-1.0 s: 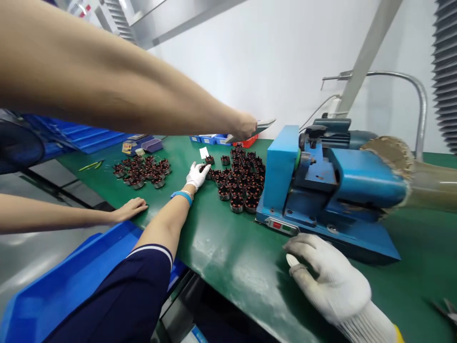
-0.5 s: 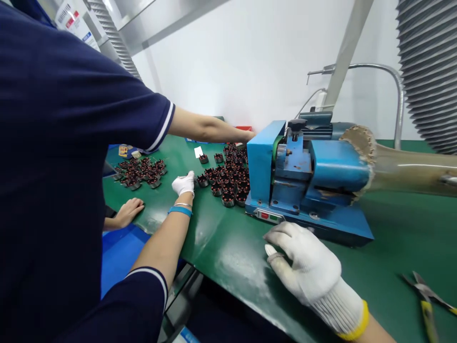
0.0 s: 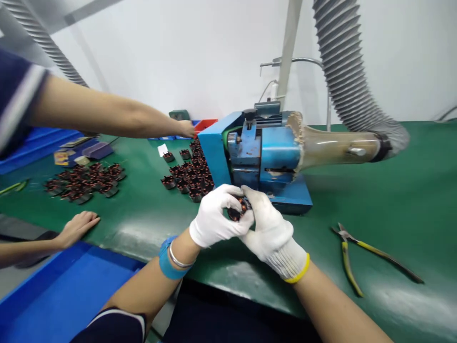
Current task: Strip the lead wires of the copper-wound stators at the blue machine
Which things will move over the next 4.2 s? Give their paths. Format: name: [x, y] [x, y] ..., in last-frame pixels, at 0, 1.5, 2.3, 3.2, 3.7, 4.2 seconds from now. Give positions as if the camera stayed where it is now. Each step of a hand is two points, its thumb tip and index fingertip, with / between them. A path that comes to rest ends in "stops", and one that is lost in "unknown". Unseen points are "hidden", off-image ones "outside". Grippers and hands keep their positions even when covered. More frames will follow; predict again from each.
copper-wound black stator: [238, 209] [274, 182] [275, 183] [240, 201] [247, 205] [260, 199]
left hand: [245, 206]/[235, 205] [284, 186]/[269, 174] [290, 194]/[267, 176] [252, 213]/[246, 186] [255, 215]/[246, 191] [262, 211]/[255, 180]
right hand: [239, 221]/[242, 187] [264, 183]/[279, 173] [273, 186]/[279, 177] [269, 203]/[263, 202] [273, 185]/[274, 192] [245, 201]/[256, 181]

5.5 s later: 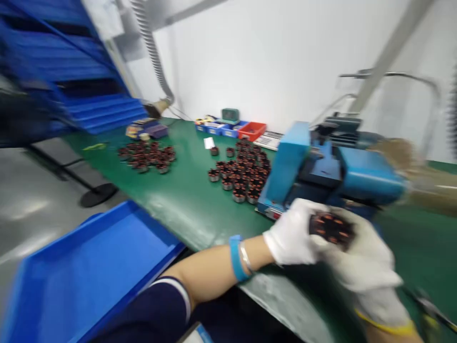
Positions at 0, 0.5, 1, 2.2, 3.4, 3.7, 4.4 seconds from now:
copper-wound black stator: [331, 230] [316, 224] [309, 222] [302, 225] [345, 215] [349, 215] [351, 214]
left hand: [339, 256]/[332, 216] [329, 252]/[326, 212] [329, 246]/[316, 212] [312, 236]/[304, 213] [354, 229]/[348, 204] [359, 226]/[350, 202] [362, 226]/[353, 202]

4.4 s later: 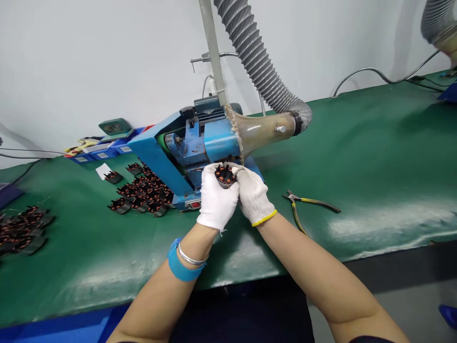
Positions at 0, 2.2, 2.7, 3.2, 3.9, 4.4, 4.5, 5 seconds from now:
copper-wound black stator: [113, 177] [113, 177] [113, 177] [113, 177] [101, 214] [166, 252] [186, 245] [210, 218]
left hand: [236, 179]/[223, 166] [40, 229]/outside [18, 223]/[5, 237] [81, 197]/[54, 191] [100, 221]/[97, 206] [170, 268]/[164, 250] [187, 264]/[181, 247] [212, 228]/[210, 207]

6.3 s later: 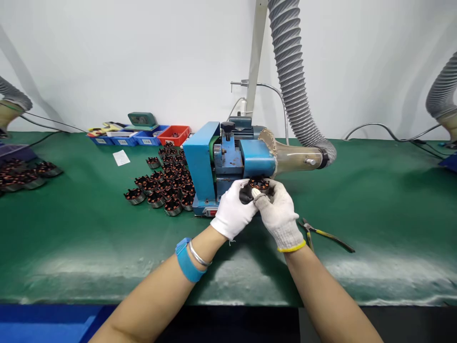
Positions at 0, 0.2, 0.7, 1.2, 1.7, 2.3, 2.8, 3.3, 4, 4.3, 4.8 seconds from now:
copper-wound black stator: [258, 189] [250, 201] [250, 200] [258, 189] [239, 203] [234, 206] [244, 210] [248, 195] [249, 207] [233, 208] [236, 216]
left hand: [259, 200]/[250, 182] [255, 213]/[243, 187] [259, 215]/[252, 191] [262, 187]/[261, 189] [250, 221]/[243, 184] [238, 213]/[236, 191] [250, 213]/[245, 196] [257, 200]/[249, 183] [264, 212]/[250, 194] [252, 222]/[241, 199] [249, 232]/[244, 203]
right hand: [254, 192]/[261, 182] [245, 208]/[256, 188] [250, 209]/[254, 188] [257, 197]/[260, 177] [248, 216]/[246, 192] [264, 194]/[258, 194] [270, 186]/[265, 188] [260, 188]/[253, 183] [266, 192]/[254, 191] [255, 216]/[257, 190] [268, 201]/[268, 183]

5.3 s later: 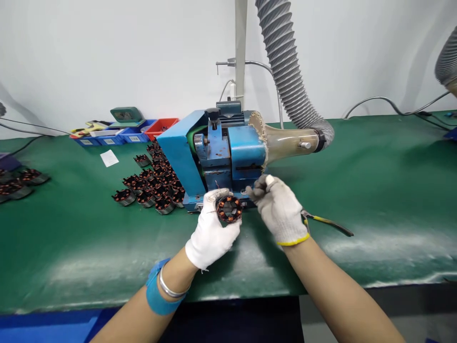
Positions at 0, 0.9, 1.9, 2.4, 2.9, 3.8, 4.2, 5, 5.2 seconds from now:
copper-wound black stator: [229, 210] [253, 186] [223, 214] [224, 215] [234, 206] [250, 188] [230, 215] [7, 212] [7, 212]
left hand: [237, 215]/[227, 189] [255, 194]/[246, 173] [230, 233]/[229, 201] [226, 227]/[227, 202] [234, 212]/[232, 189] [247, 196]/[246, 171] [244, 223]/[228, 200] [115, 222]/[81, 222] [139, 204]/[118, 197]
right hand: [262, 178]/[260, 184] [257, 180]/[250, 173] [242, 206]/[233, 188] [241, 196]/[240, 202] [237, 194]/[231, 189] [255, 176]/[248, 173] [256, 188]/[237, 196] [233, 208]/[226, 212] [228, 211]/[224, 214]

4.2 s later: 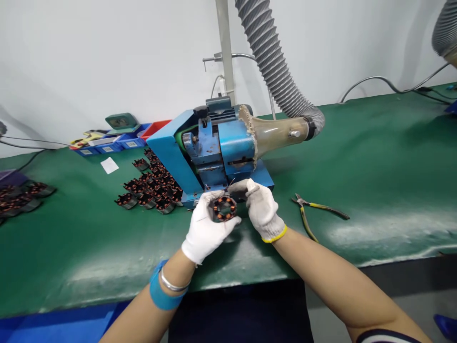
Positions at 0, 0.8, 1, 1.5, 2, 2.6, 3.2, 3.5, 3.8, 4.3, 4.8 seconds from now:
copper-wound black stator: [224, 209] [23, 223] stops
copper-wound black stator: [126, 201] [126, 201] [121, 206] [169, 230] [236, 178] [234, 177] [213, 198] [222, 202] [218, 195] [234, 183] [237, 181]
left hand: [240, 216]/[223, 195] [121, 225]/[91, 227] [142, 206]/[123, 202] [188, 229]/[166, 210] [242, 190]/[227, 171] [243, 190]/[229, 172] [229, 204]/[215, 182] [235, 208]/[221, 189] [234, 200]/[215, 181] [237, 186]/[231, 170] [241, 182]/[237, 167]
right hand: [248, 181]/[231, 190] [227, 202]/[221, 207] [223, 206]/[221, 208] [205, 245]/[206, 203] [227, 186]/[235, 169] [230, 185]/[237, 170] [223, 204]/[220, 183] [240, 181]/[239, 189] [231, 188]/[236, 179] [230, 180]/[231, 170] [237, 174]/[234, 168]

